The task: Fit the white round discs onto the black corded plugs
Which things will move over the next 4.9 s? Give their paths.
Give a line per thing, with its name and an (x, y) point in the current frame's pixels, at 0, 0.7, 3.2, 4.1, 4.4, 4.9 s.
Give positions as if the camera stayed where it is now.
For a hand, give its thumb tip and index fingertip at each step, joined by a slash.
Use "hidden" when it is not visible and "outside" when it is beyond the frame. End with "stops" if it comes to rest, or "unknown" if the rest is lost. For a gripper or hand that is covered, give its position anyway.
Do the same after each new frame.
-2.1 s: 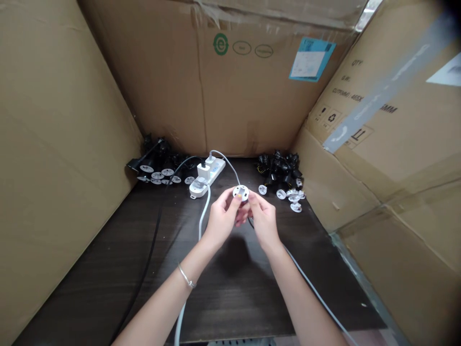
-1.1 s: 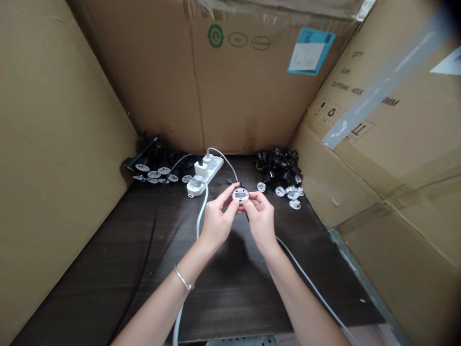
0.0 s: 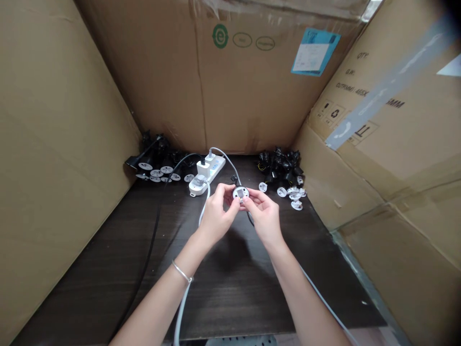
black plug with wired white disc: (241, 195) (193, 168) hidden hidden hidden hidden
black plug with wired white disc: hidden hidden (283, 165) (248, 185) (244, 185) (239, 188)
left hand: (240, 199)/(238, 190) (193, 177)/(182, 168) (267, 200)/(261, 181) (238, 193)/(235, 182) (239, 195)/(235, 181) (233, 193)/(230, 180)
right hand: (244, 196)/(244, 190) (240, 207)/(243, 182) (294, 164)/(292, 157) (254, 186)/(249, 177) (249, 187)/(245, 177) (244, 189)/(241, 181)

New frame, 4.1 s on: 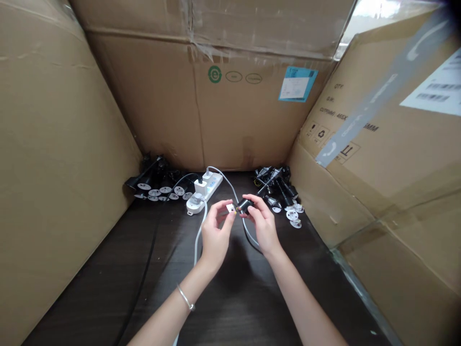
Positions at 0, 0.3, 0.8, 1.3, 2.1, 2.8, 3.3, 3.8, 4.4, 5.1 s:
black plug with wired white disc: (243, 206) (239, 206) (235, 208) (224, 229) (226, 237) (230, 243) (220, 224) (219, 220) (225, 222) (228, 220)
left hand: (234, 213)/(231, 203) (235, 216)/(231, 202) (229, 214)/(225, 202) (227, 205)/(230, 207) (238, 213)/(237, 227) (244, 217)/(244, 231) (214, 202)/(222, 202) (216, 200)/(224, 200) (230, 213)/(226, 197) (231, 211)/(223, 196)
right hand: (249, 206)/(244, 197) (244, 208)/(240, 197) (239, 210)/(236, 201) (229, 228)/(215, 222) (245, 206)/(248, 210) (248, 208)/(249, 210) (235, 237)/(237, 228) (234, 234)/(239, 224) (239, 222)/(236, 217) (236, 222)/(240, 220)

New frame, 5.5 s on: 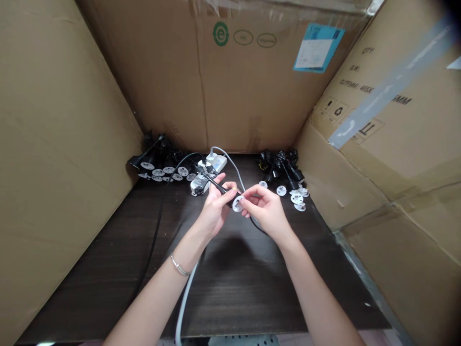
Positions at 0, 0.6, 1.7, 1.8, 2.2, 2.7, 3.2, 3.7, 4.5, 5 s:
black plug with wired white disc: (233, 200) (231, 199) (243, 191) (244, 191) (242, 193) (244, 193) (245, 192) (242, 190) (245, 192) (248, 192)
left hand: (238, 190)/(227, 175) (228, 183)/(234, 179) (244, 193)/(246, 182) (245, 193)/(247, 182) (240, 190)/(244, 179) (243, 193)/(247, 181) (245, 198)/(245, 178) (238, 192)/(242, 178) (244, 196)/(245, 180) (249, 200)/(248, 180)
right hand: (238, 201)/(245, 199) (233, 203)/(243, 192) (245, 193)/(239, 187) (246, 193)/(240, 187) (246, 193)/(239, 187) (247, 191)/(241, 185) (248, 189)/(242, 181) (245, 191)/(239, 181) (250, 189)/(243, 184) (252, 186)/(245, 185)

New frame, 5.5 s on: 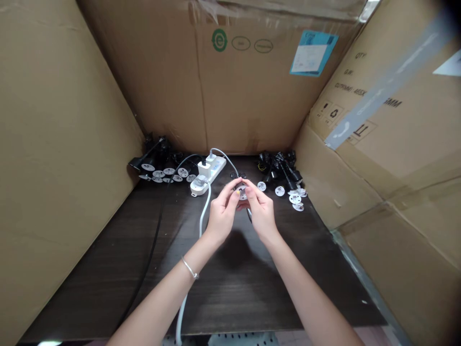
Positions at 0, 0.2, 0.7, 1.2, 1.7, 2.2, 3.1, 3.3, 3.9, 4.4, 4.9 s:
black plug with wired white disc: (242, 190) (242, 191) (241, 192) (163, 142) (164, 157) (161, 160) hidden hidden hidden hidden hidden
black plug with wired white disc: hidden hidden hidden hidden hidden hidden (265, 167) (263, 166) (240, 188) (244, 189) (238, 196)
left hand: (239, 193)/(242, 179) (240, 194)/(242, 180) (237, 193)/(241, 180) (157, 148)/(144, 123) (177, 156)/(175, 150) (174, 160)/(173, 155) (232, 203)/(240, 197) (227, 203)/(235, 198) (236, 202)/(225, 183) (230, 195)/(229, 187) (223, 191)/(225, 193)
right hand: (248, 188)/(242, 179) (247, 190)/(242, 180) (244, 192)/(241, 182) (254, 189)/(251, 175) (256, 188)/(254, 176) (258, 186)/(256, 176) (256, 178)/(258, 175) (260, 166)/(260, 168) (247, 188)/(247, 179) (251, 191)/(254, 181) (244, 195)/(246, 185)

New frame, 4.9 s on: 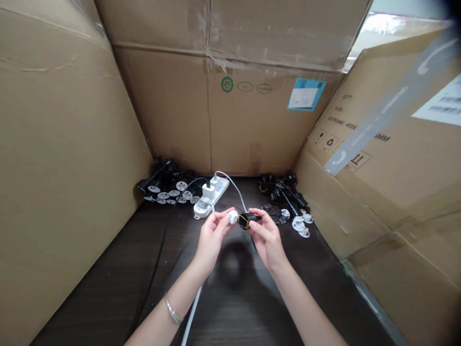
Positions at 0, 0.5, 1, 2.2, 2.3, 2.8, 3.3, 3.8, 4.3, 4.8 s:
black plug with wired white disc: (244, 221) (245, 221) (244, 221) (241, 233) (241, 233) (242, 231) (242, 227) (243, 224) (244, 225) (241, 228)
left hand: (230, 216)/(231, 217) (238, 223)/(235, 211) (239, 229)/(243, 216) (243, 238)/(245, 228) (242, 238)/(245, 227) (237, 226)/(246, 220) (237, 224)/(245, 217) (240, 227)/(241, 215) (241, 228)/(240, 222) (239, 225)/(236, 227)
right hand: (250, 221)/(252, 210) (248, 222)/(251, 211) (247, 223)/(249, 211) (234, 234)/(231, 224) (234, 234)/(231, 226) (236, 231)/(236, 230) (240, 230)/(236, 223) (241, 228)/(238, 213) (243, 227)/(239, 216) (246, 223)/(236, 218)

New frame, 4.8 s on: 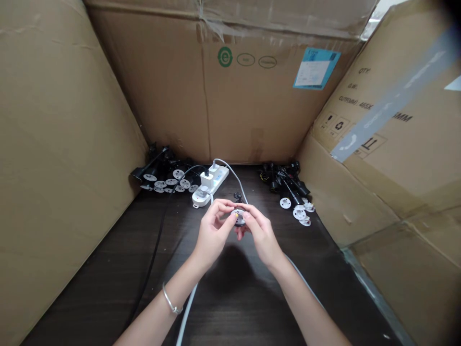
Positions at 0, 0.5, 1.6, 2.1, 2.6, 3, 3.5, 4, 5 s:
left hand: (237, 215)/(233, 216) (235, 213)/(231, 222) (235, 227)/(234, 217) (243, 226)/(245, 205) (240, 224)/(233, 206) (241, 226)/(239, 210) (238, 225)/(234, 207) (240, 228)/(238, 211) (234, 227)/(230, 199)
right hand: (244, 212)/(234, 207) (241, 215)/(233, 209) (238, 222)/(232, 209) (246, 221)/(246, 200) (243, 224)/(237, 216) (244, 223)/(238, 220) (248, 222)/(241, 219) (244, 225)/(239, 220) (241, 222)/(234, 211)

